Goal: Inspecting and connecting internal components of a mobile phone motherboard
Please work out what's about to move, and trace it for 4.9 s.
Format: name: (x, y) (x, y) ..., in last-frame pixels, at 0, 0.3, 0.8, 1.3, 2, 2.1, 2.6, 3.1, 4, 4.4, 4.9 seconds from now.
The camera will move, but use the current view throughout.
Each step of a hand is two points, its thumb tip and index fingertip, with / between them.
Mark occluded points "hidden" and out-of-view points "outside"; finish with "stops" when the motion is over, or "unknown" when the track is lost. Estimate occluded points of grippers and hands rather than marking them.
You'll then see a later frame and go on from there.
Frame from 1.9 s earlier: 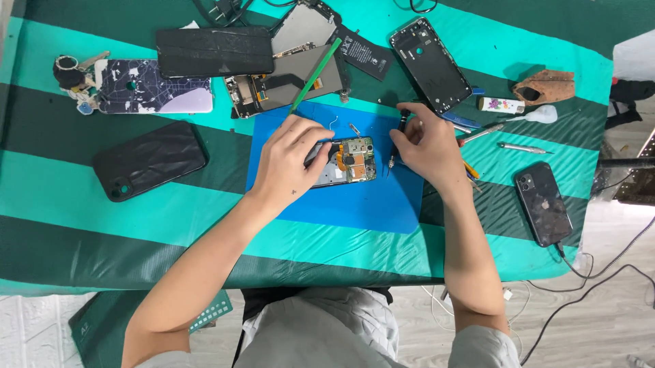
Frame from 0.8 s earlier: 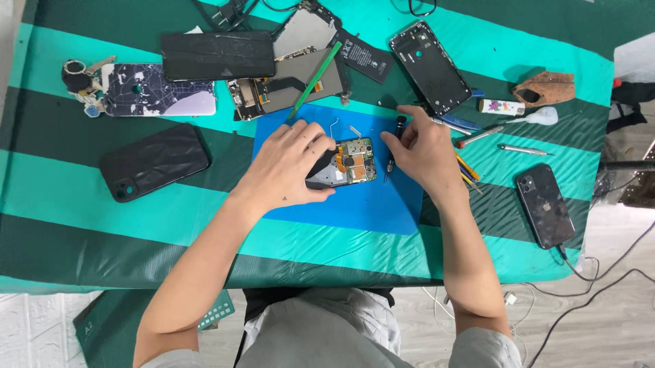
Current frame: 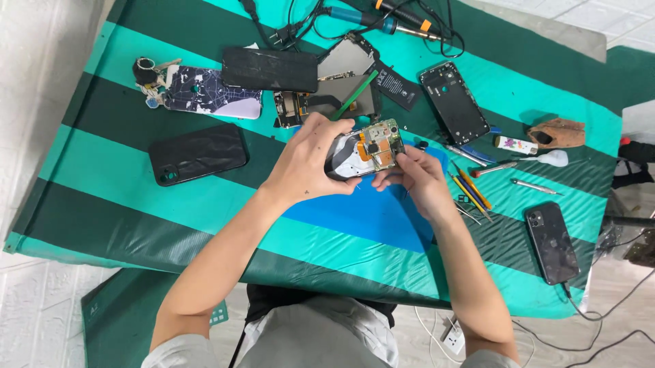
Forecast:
opened phone chassis with motherboard: (363, 150) (393, 143) (428, 128) (426, 127) (430, 131) (432, 131) (431, 128) (425, 133) (429, 146) stops
green plastic pry tool: (355, 94) (358, 97) (389, 74) (380, 64) stops
gray phone display panel: (333, 102) (333, 102) (333, 102) (347, 98) (346, 99) (348, 108) (362, 126) (364, 127) (387, 132) (390, 136) (387, 143)
left hand: (352, 177)/(352, 124) (340, 125)/(335, 114) (349, 87)/(353, 86) (344, 128)/(340, 72) (349, 102)/(339, 79) (358, 110)/(338, 87) (362, 143)/(354, 129) (354, 135)/(355, 140) (382, 152)/(378, 160) (383, 156)/(377, 164) (381, 157)/(372, 167)
right hand: (399, 155)/(386, 159) (443, 136)/(425, 136) (482, 127)/(463, 130) (480, 129)/(458, 123) (488, 130)/(466, 126) (490, 129)/(467, 126) (486, 129)/(470, 131) (481, 130)/(461, 132) (490, 144)/(475, 134) (496, 142)/(480, 135) (487, 140)/(470, 134)

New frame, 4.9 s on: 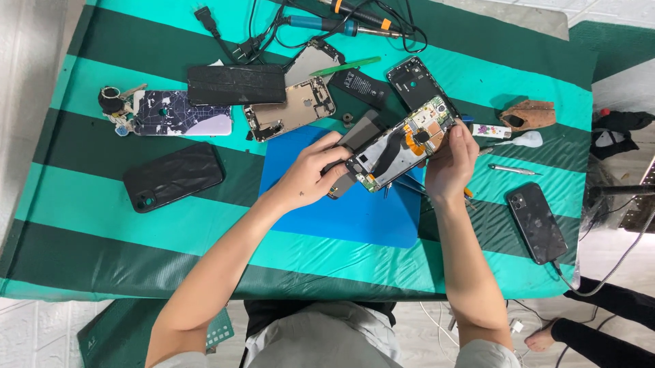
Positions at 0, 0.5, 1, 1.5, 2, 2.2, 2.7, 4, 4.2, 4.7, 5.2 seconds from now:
opened phone chassis with motherboard: (402, 144) (402, 146) (395, 147) (394, 145) (383, 149) (376, 151) (365, 164) (369, 142) (372, 146) (370, 148) (373, 153)
gray phone display panel: (354, 146) (354, 147) (353, 145) (352, 145) (353, 145) (356, 137) (357, 130) hidden hidden hidden hidden
left hand: (353, 159)/(345, 170) (358, 169)/(353, 174) (359, 166)/(352, 174) (355, 162)/(356, 170) (349, 158)/(364, 149) (348, 156)/(363, 145) (347, 154)/(363, 140) (361, 169)/(335, 117) (363, 173)/(340, 122) (360, 170)/(341, 134) (357, 172)/(350, 149)
right hand: (457, 130)/(441, 126) (458, 128)/(439, 123) (450, 130)/(430, 126) (447, 128)/(430, 127) (432, 131)/(415, 137) (422, 130)/(407, 136) (403, 135)/(396, 150) (377, 148)/(391, 136) (378, 149)/(390, 145) (386, 151)/(388, 150) (386, 156)/(387, 158)

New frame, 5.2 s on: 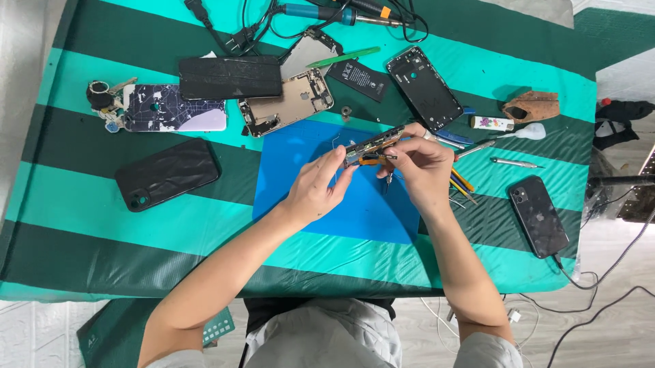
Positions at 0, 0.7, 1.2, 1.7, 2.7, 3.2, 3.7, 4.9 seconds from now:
opened phone chassis with motherboard: (372, 149) (378, 154) (381, 156) (387, 160) (384, 155) (383, 151) (353, 160) (286, 117)
left hand: (356, 168)/(348, 145) (354, 164)/(362, 164) (350, 165)/(362, 169) (347, 163)/(371, 171) (348, 165)/(362, 160) (349, 165)/(366, 159) (351, 154)/(350, 119) (291, 100)/(244, 83)
right hand: (385, 152)/(386, 153) (385, 153)/(386, 156) (390, 154)/(389, 159) (389, 157)/(385, 142) (393, 155)/(387, 147) (386, 155)/(387, 146) (372, 153)/(369, 133) (363, 155)/(364, 153)

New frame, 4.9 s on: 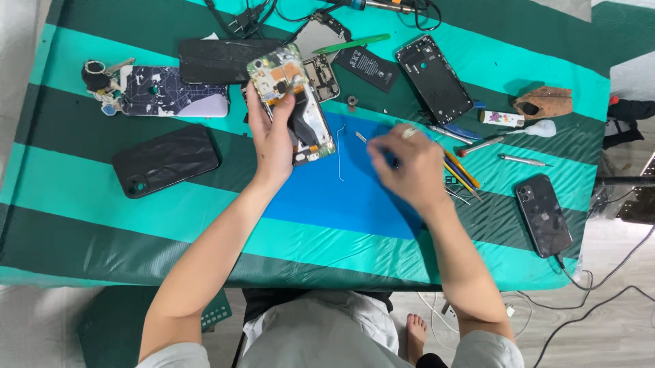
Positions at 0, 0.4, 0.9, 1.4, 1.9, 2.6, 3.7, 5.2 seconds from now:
opened phone chassis with motherboard: (292, 105) (286, 101) (286, 101) (263, 93) (266, 90) (313, 119) (303, 136) (315, 144)
thin white antenna cable: (339, 154) (339, 154) (282, 165) (266, 157) (295, 170) (341, 160) (300, 158) (321, 166)
left hand: (298, 87)/(249, 68) (286, 97)/(244, 72) (282, 95)/(247, 64) (252, 75)/(221, 56) (278, 94)/(213, 51) (351, 140)/(266, 66) (326, 131)/(261, 82) (335, 145)/(292, 107)
right hand: (371, 148)/(371, 146) (351, 137)/(345, 136) (335, 133)/(342, 128) (328, 138)/(342, 131) (370, 170)/(371, 173) (371, 163)/(377, 169) (345, 171)/(344, 165) (346, 177)/(352, 166)

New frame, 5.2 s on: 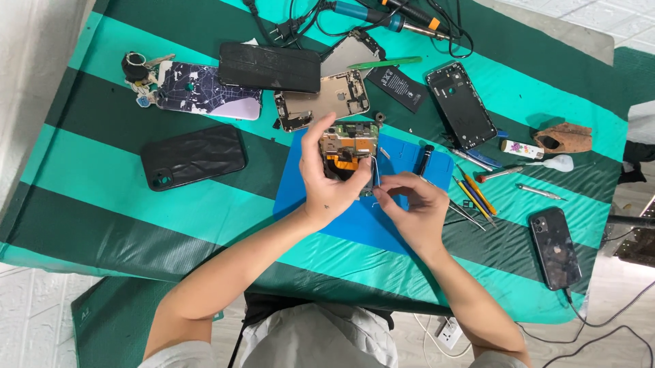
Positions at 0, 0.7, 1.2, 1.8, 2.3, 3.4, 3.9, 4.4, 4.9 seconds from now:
opened phone chassis with motherboard: (350, 156) (366, 170) (366, 170) (367, 174) stops
thin white antenna cable: (378, 181) (389, 193) (390, 199) (388, 200) (391, 203) (390, 206) stops
left hand: (368, 159)/(335, 119) (380, 172)/(359, 138) (381, 174)/(360, 139) (379, 175)/(362, 147) (386, 182)/(361, 160) (387, 180)/(366, 163) (384, 179)/(365, 159) stops
right hand: (372, 191)/(381, 181) (381, 188)/(387, 189) (383, 185)/(388, 186) (385, 187)/(390, 184) (388, 189)/(394, 188) (394, 187)/(393, 190) (389, 187)/(392, 191) stops

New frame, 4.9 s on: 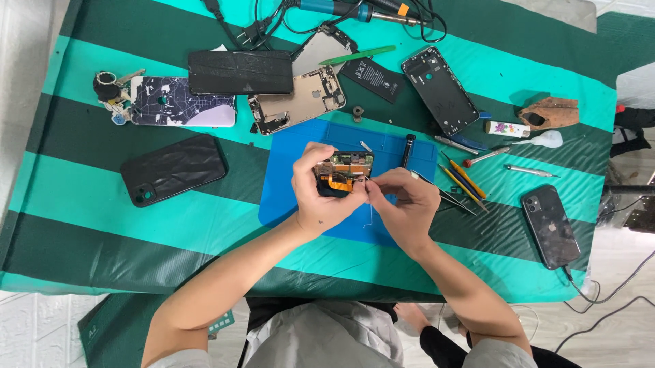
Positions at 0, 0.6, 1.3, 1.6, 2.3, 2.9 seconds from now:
opened phone chassis with motherboard: (344, 173) (343, 181) (342, 184) (340, 180) (318, 156) (317, 153)
thin white antenna cable: (370, 205) (371, 207) (371, 208) (371, 206) (351, 172) (349, 168)
left hand: (360, 174)/(334, 155) (363, 180)/(330, 168) (361, 183)/(328, 172) (361, 178)/(328, 166) (333, 150)/(293, 121) (333, 149)/(288, 117)
right hand: (365, 181)/(369, 182) (365, 188)/(372, 188) (362, 190)/(370, 192) (362, 190)/(369, 188) (352, 187)/(355, 182) (352, 185)/(356, 180)

